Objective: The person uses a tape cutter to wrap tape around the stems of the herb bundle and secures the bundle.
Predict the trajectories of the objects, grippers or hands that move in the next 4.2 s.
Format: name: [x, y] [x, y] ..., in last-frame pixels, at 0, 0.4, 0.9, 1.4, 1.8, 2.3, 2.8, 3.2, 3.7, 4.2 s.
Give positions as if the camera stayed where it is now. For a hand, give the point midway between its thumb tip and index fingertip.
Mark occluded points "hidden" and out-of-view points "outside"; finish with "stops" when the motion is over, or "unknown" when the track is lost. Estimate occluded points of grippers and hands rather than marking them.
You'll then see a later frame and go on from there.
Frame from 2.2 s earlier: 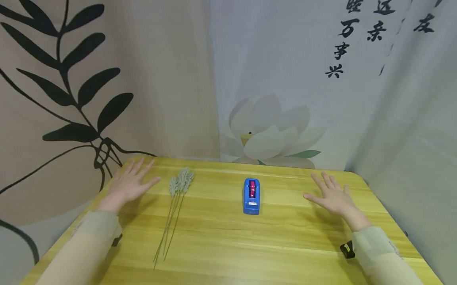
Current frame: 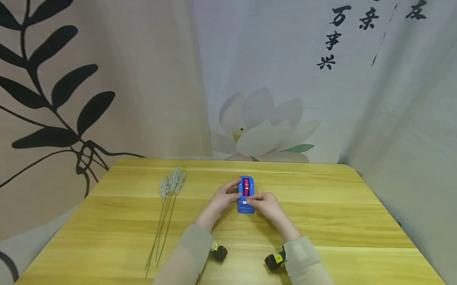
clear tape strip: hidden hidden hidden hidden hidden hidden [247, 204] [247, 207] [248, 211] [248, 216]
right hand: [243, 200] [242, 199] [242, 199] [242, 197] [241, 198] [242, 203] [242, 212] [241, 216] [242, 224] [245, 230]

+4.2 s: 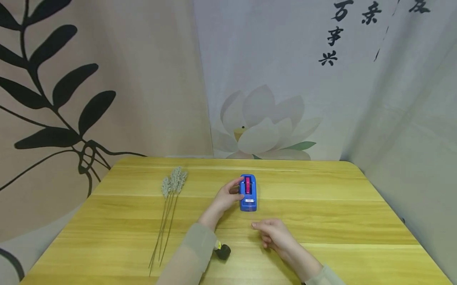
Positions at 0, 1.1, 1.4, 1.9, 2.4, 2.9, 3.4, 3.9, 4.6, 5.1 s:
left hand: [239, 186] [239, 186] [239, 186] [234, 180] [185, 180] [162, 198] [167, 210] [167, 212] [163, 203] [161, 211]

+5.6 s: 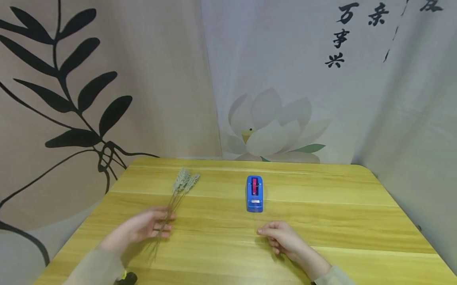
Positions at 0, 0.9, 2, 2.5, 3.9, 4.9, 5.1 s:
pale green dried herb bundle: [174, 203] [171, 172] [247, 244] [262, 223] [282, 218] [278, 213] [279, 213]
clear tape strip: [256, 221] [256, 216] [258, 202] [257, 201] [254, 217] stops
left hand: [166, 211] [159, 198] [208, 235] [228, 221] [245, 217] stops
right hand: [254, 235] [254, 227] [256, 205] [255, 201] [249, 221] stops

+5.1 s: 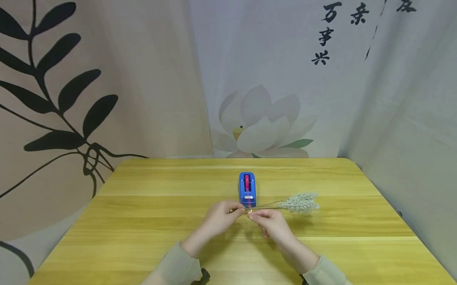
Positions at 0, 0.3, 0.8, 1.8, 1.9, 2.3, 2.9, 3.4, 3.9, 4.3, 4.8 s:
right hand: [245, 216] [244, 217] [244, 215] [245, 212] [245, 212] [246, 211] [243, 214] [243, 216] [243, 216] [240, 219] [257, 209]

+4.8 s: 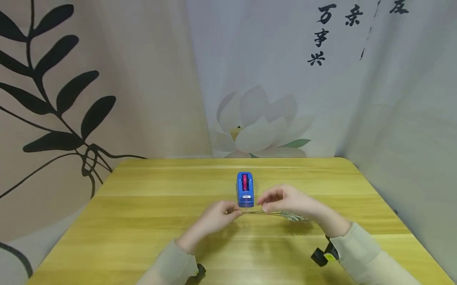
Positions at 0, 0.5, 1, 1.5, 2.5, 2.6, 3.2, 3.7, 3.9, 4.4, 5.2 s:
right hand: [255, 207] [251, 203] [251, 214] [250, 215] [250, 213] [250, 214] [248, 211] [246, 211] [245, 209] [244, 209] [248, 210]

